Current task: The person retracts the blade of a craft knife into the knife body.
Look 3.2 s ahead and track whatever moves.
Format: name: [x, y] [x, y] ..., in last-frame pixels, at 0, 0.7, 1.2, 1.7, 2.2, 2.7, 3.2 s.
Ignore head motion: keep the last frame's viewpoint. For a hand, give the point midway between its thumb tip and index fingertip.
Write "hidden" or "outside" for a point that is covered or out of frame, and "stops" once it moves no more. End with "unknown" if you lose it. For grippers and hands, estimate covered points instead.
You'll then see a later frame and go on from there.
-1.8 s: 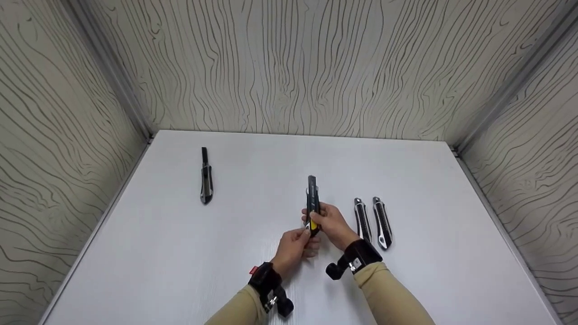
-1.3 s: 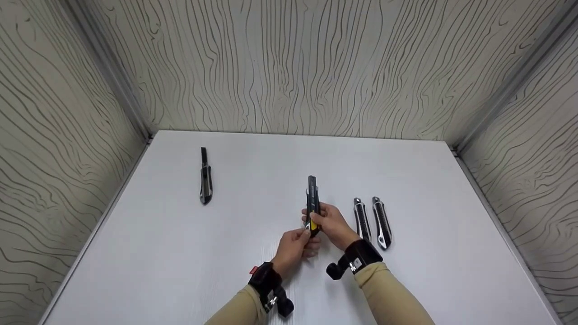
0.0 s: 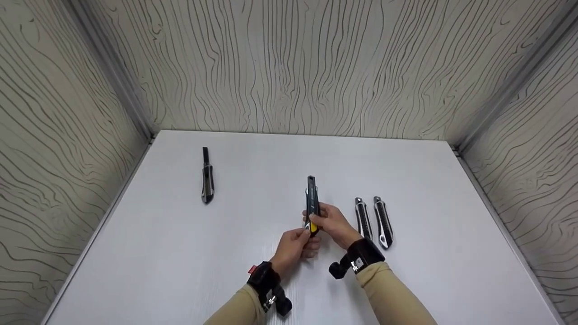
black craft knife with yellow slider: [312, 207] [321, 212] [340, 215] [342, 221] stops
left hand: [320, 241] [330, 247] [347, 250] [341, 252] [333, 248] [330, 247] [326, 243]
right hand: [315, 220] [326, 225] [345, 228] [347, 232] [345, 234] [349, 236] [351, 232]

